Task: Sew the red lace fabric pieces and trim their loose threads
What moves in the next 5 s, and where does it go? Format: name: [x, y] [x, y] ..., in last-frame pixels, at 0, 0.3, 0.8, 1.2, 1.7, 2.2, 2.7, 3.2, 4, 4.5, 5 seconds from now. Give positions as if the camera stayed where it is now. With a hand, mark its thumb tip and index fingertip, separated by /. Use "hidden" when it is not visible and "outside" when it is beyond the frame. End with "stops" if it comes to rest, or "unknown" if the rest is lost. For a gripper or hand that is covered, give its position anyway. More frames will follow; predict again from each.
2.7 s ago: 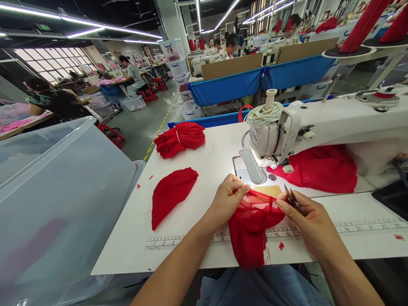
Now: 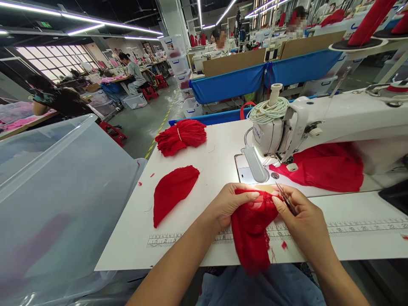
red and black thread snips: [287, 201] [290, 202] [277, 204] [276, 204] [281, 196] [278, 206] [273, 205] [284, 208] [284, 211] [283, 209] [286, 206]
left hand: [266, 196]/[262, 196] [268, 197]/[263, 197] [268, 197]/[264, 196] [268, 198]/[264, 198] [267, 198]/[263, 199] [266, 198]/[263, 199] [267, 200]/[261, 202] [268, 198]/[261, 202] [265, 204]/[263, 209] [270, 199]/[265, 205] [275, 205]/[262, 208]
right hand: [274, 197]/[272, 188] [277, 196]/[275, 190] [275, 206]/[273, 197] [272, 206]/[271, 197] [279, 201]/[269, 199] [274, 207]/[269, 196] [276, 201]/[265, 205] [268, 202]/[267, 199] [269, 202]/[272, 215] [266, 202]/[269, 205] [271, 197]/[276, 209]

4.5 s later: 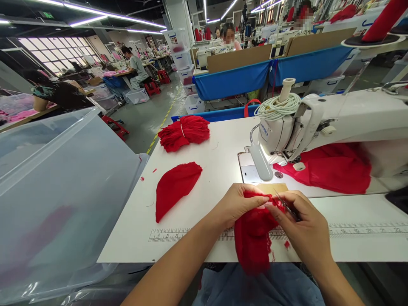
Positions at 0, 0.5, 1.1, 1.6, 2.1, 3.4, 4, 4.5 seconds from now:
red lace fabric piece: [254, 229] [254, 231] [254, 228] [254, 227] [254, 228] [262, 218] [258, 220] [256, 221]
red and black thread snips: [288, 208] [292, 205] [303, 217] [280, 202] [288, 195] [315, 203] [305, 204] [299, 202]
left hand: [275, 198]/[269, 203] [281, 204]/[266, 207] [274, 197]/[264, 200] [275, 196]/[266, 200] [276, 199]/[266, 202] [271, 192]/[259, 195] [277, 200]/[266, 196] [273, 192]/[267, 196]
right hand: [271, 201]/[274, 204] [276, 195]/[281, 208] [284, 209]/[285, 213] [283, 208]/[276, 192] [290, 201]/[281, 190] [298, 196]/[295, 202] [288, 198]/[286, 206] [284, 197]/[282, 206]

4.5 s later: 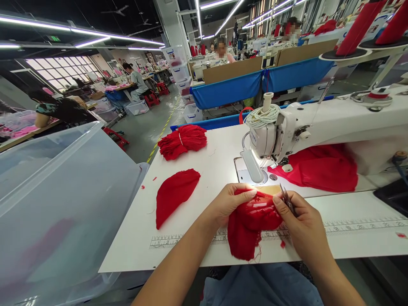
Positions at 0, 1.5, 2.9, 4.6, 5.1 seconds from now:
red lace fabric piece: [250, 221] [250, 224] [248, 222] hidden [209, 209]
red and black thread snips: [288, 201] [292, 211] [292, 205] [338, 219] [338, 219]

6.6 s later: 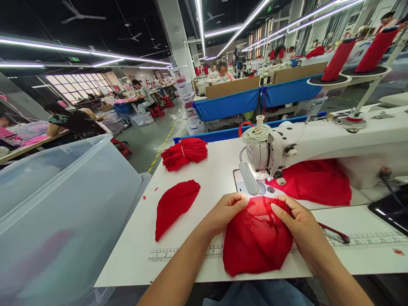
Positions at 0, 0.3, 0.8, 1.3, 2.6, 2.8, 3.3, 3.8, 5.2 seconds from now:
red lace fabric piece: [256, 236] [253, 242] [252, 242] [252, 244] [254, 247] [254, 247] [257, 247] [257, 249] [256, 250]
red and black thread snips: [331, 232] [331, 232] [331, 232] [331, 232] [331, 232] [331, 232] [321, 226] [281, 217] [281, 221]
left hand: [255, 200]/[250, 209] [260, 210]/[255, 211] [255, 200]/[252, 208] [248, 193]/[247, 203] [256, 199]/[252, 208] [254, 198]/[250, 208] [253, 198]/[249, 208] [255, 201]/[249, 207] [259, 205]/[253, 212]
right hand: [270, 204]/[264, 198] [262, 204]/[258, 200] [269, 209]/[270, 213] [264, 210]/[264, 219] [265, 208]/[264, 215] [273, 218]/[272, 224] [314, 223]/[315, 221] [282, 224]/[275, 212] [266, 217]/[266, 226]

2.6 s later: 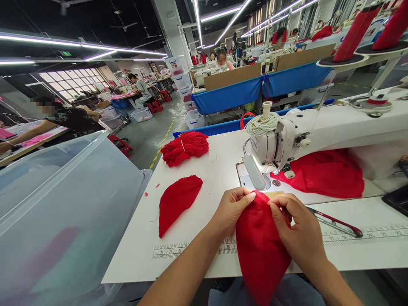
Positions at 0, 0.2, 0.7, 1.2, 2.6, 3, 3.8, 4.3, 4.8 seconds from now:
red lace fabric piece: [261, 244] [262, 245] [265, 245] [265, 246] [264, 248] [266, 252] [264, 227] [265, 237] [266, 228]
red and black thread snips: [338, 224] [338, 224] [330, 219] [290, 213] [292, 217] [301, 203] [299, 208] [298, 211] [315, 214]
left hand: [262, 194]/[258, 203] [261, 193]/[255, 203] [260, 193]/[255, 203] [262, 197]/[255, 202] [266, 200]/[260, 208] [275, 209]/[268, 216] [261, 198]/[253, 203] [271, 211]/[270, 214] [259, 193]/[250, 210]
right hand: [272, 203]/[271, 211] [282, 213]/[281, 220] [323, 217]/[323, 214] [291, 219]/[283, 207] [274, 213]/[275, 223] [284, 207]/[281, 215] unknown

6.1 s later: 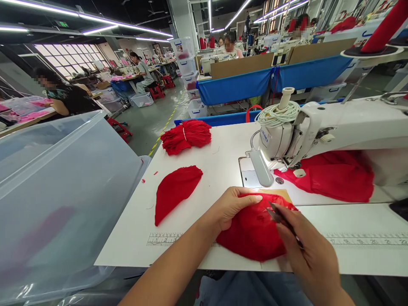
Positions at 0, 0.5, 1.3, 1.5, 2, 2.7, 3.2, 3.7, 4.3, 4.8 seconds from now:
red and black thread snips: [284, 223] [280, 211] [281, 211] [281, 211] [282, 213] [281, 212] [289, 206] [287, 202] [282, 210] [282, 209]
left hand: [269, 199]/[266, 201] [269, 198]/[266, 203] [269, 199]/[268, 203] [270, 200]/[269, 203] [270, 200]/[267, 205] [271, 205]/[274, 216] [272, 203]/[277, 209] [275, 203]/[269, 205] [269, 198]/[267, 198] [270, 198]/[266, 198]
right hand: [284, 224]/[278, 208] [279, 213]/[278, 200] [279, 212]/[279, 200] [278, 212]/[279, 199] [277, 212]/[276, 200] [275, 211]/[274, 199] [278, 203]/[271, 201] [273, 201]/[277, 214] [278, 210]/[278, 203] [277, 207]/[277, 202]

